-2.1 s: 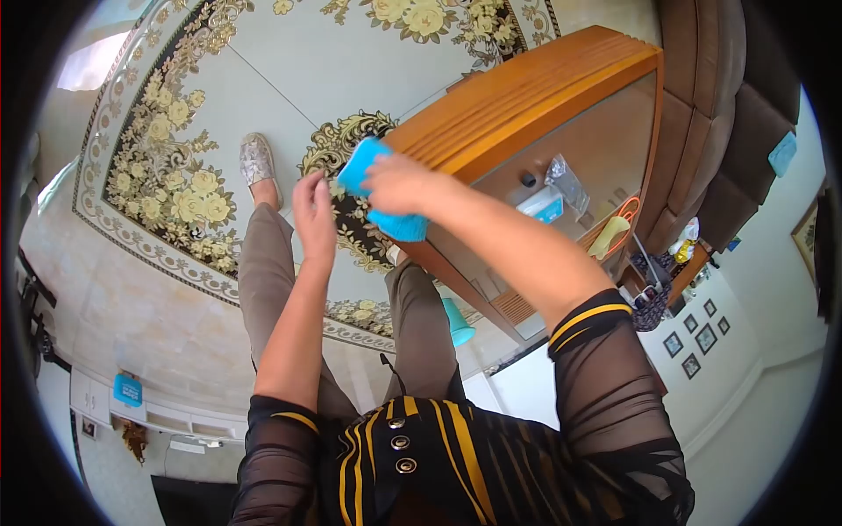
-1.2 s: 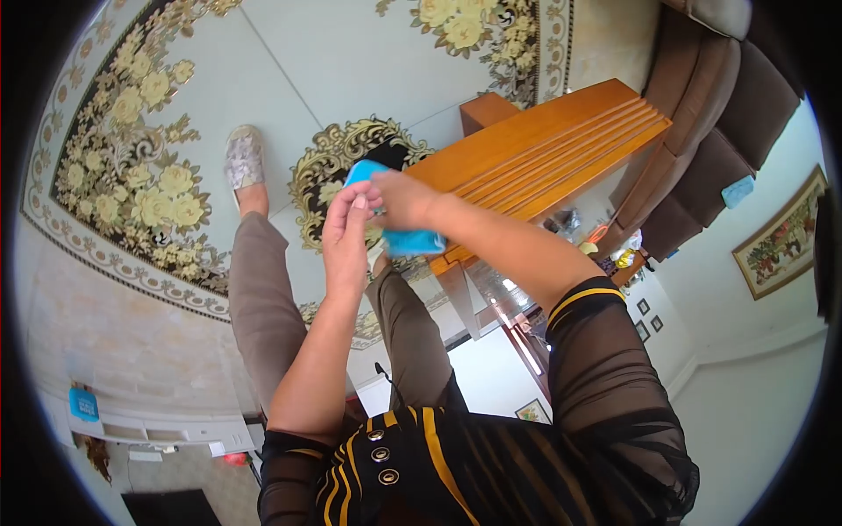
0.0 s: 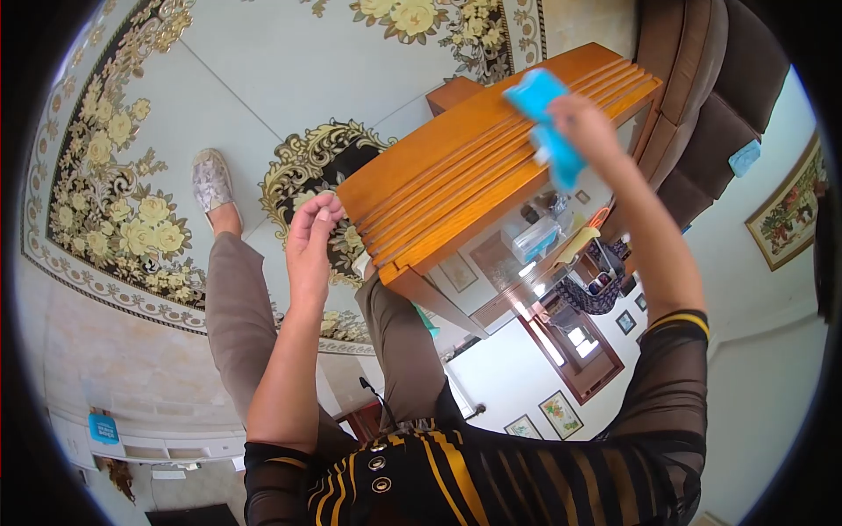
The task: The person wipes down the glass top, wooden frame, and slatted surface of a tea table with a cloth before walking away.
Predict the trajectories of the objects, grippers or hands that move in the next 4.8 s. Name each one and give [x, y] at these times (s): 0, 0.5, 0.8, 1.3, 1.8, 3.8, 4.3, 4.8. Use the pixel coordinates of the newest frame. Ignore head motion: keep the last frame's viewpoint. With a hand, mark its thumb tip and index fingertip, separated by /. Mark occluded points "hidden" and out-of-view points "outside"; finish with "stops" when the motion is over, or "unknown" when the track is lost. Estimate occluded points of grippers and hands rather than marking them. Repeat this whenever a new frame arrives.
blue cleaning cloth: [547, 125] [597, 118] [623, 112] [606, 112] [620, 116] hidden hidden [576, 64]
left hand: [325, 210]/[331, 197] [339, 204]/[345, 193] [344, 200]/[350, 191] [479, 234]/[474, 191] [486, 223]/[480, 166] unknown
right hand: [557, 117]/[553, 110] [611, 119]/[615, 103] [637, 100]/[643, 101] [632, 106]/[644, 106] [640, 109]/[657, 109] unknown

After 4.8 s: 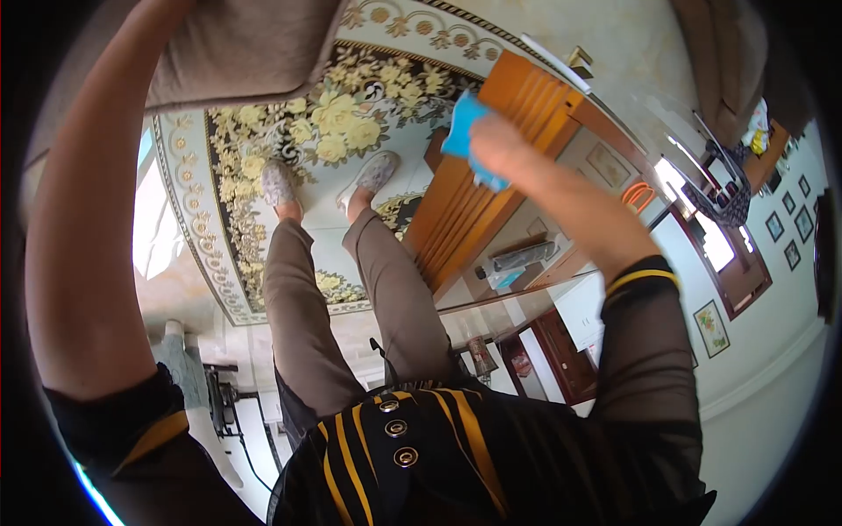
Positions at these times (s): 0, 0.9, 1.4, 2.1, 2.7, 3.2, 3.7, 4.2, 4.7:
blue cleaning cloth: [471, 135] [595, 118] [593, 125] [598, 118] [593, 118] [562, 99] [558, 98] [598, 110] [647, 262]
right hand: [484, 152]/[487, 149] [619, 103]/[611, 106] [615, 109]/[612, 116] [618, 110]/[610, 111] [591, 101]/[582, 101] [560, 84]/[546, 88] [561, 83]/[541, 76] [602, 106]/[590, 110] [662, 229]/[643, 231]

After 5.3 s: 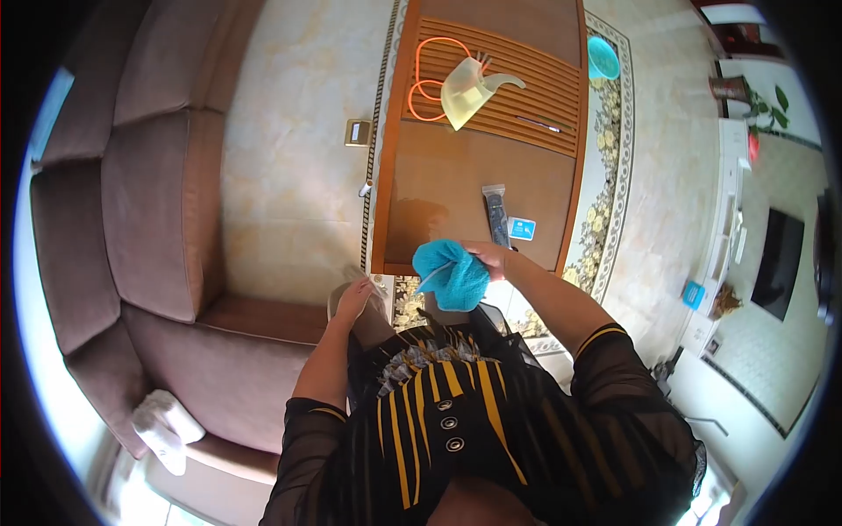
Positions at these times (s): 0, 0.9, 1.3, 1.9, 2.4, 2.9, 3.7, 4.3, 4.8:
blue cleaning cloth: [450, 274] [355, 205] [384, 68] [384, 121] [369, 153] [381, 74] [399, 56] [408, 22] [410, 20]
left hand: [371, 285]/[369, 279] [336, 207]/[342, 207] [338, 185]/[349, 186] [325, 172]/[334, 171] [333, 174]/[343, 174] [343, 185]/[351, 184] [322, 167]/[332, 168] [329, 175]/[338, 178] [291, 191]/[295, 193]
right hand: [454, 242]/[438, 255] [357, 222]/[359, 221] [390, 76]/[389, 77] [391, 129]/[391, 132] [379, 153]/[377, 156] [387, 78]/[382, 75] [393, 70]/[403, 52] [399, 32]/[408, 13] [402, 29]/[407, 12]

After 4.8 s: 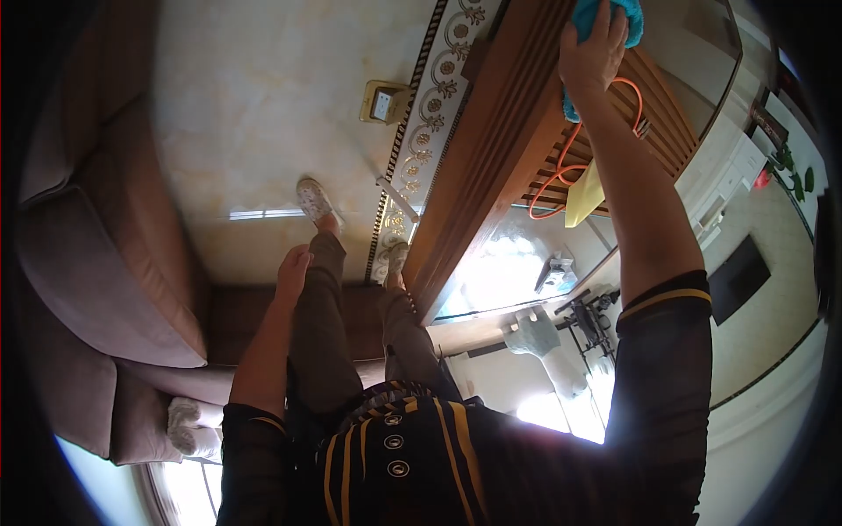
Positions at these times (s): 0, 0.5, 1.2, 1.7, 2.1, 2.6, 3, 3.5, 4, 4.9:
blue cleaning cloth: [605, 26] [613, 8] [616, 10] [603, 16] hidden outside [515, 17] outside outside [648, 50]
left hand: [305, 253]/[309, 246] [328, 281]/[328, 271] [280, 174]/[279, 165] outside outside outside outside outside outside outside

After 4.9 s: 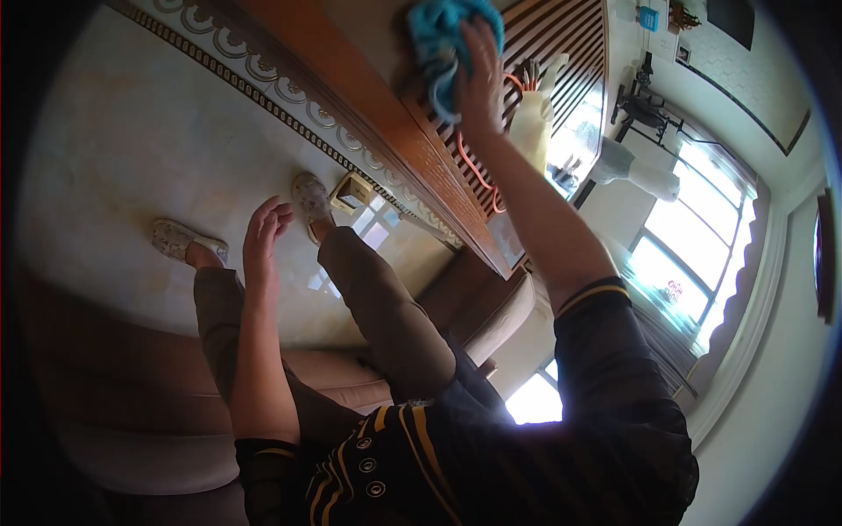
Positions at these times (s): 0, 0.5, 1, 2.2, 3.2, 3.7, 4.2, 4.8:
blue cleaning cloth: [451, 46] [441, 148] [515, 71] [551, 61] [461, 129] [517, 175] [493, 123] [577, 112]
orange cable with white charger: [492, 138] [492, 138] [525, 133] [561, 145] [551, 156] [574, 157] [567, 159] [567, 159]
pale yellow plastic piece with curved arms: [531, 125] [531, 125] [548, 132] [578, 137] [579, 144] [578, 145] [572, 141] [572, 141]
left hand: [271, 217]/[278, 201] [267, 204]/[263, 173] outside unknown
right hand: [447, 63]/[462, 26] [432, 187]/[448, 148] [515, 85]/[535, 59] [519, 82]/[539, 56] [449, 177]/[455, 154] [506, 202]/[512, 183] [482, 161]/[486, 126] [566, 132]/[574, 111]

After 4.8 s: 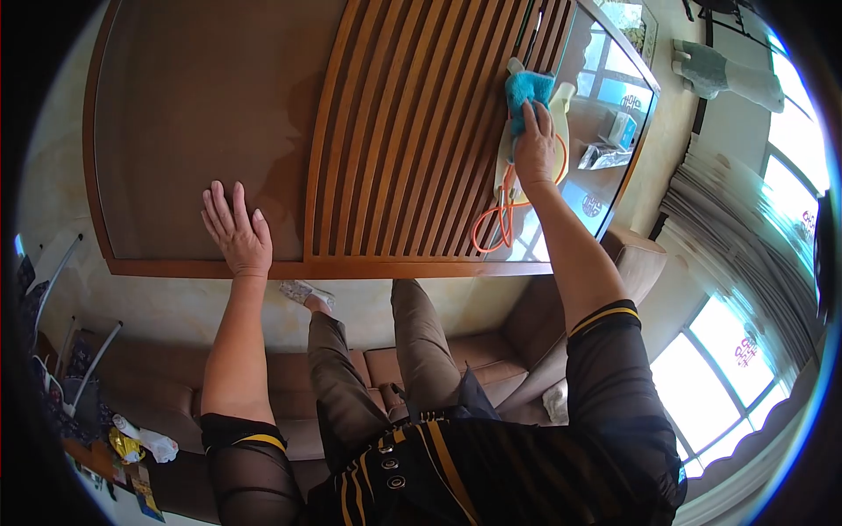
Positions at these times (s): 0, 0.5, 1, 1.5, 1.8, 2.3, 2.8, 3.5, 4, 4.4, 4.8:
blue cleaning cloth: [529, 97] [505, 39] [365, 207] [427, 260] [288, 311] [341, 358] hidden hidden hidden [41, 310] [43, 323]
left hand: [254, 210]/[238, 181] [255, 209]/[238, 181] [258, 209]/[241, 181] [254, 256]/[237, 238] [305, 391]/[301, 379] unknown
right hand: [527, 130]/[522, 100] [500, 11]/outside [378, 245]/[354, 233] [418, 275]/[414, 259] [288, 312]/[273, 289] [357, 369]/[340, 348] [391, 383]/[372, 362] [338, 440]/[321, 419] [95, 424]/[96, 403] unknown

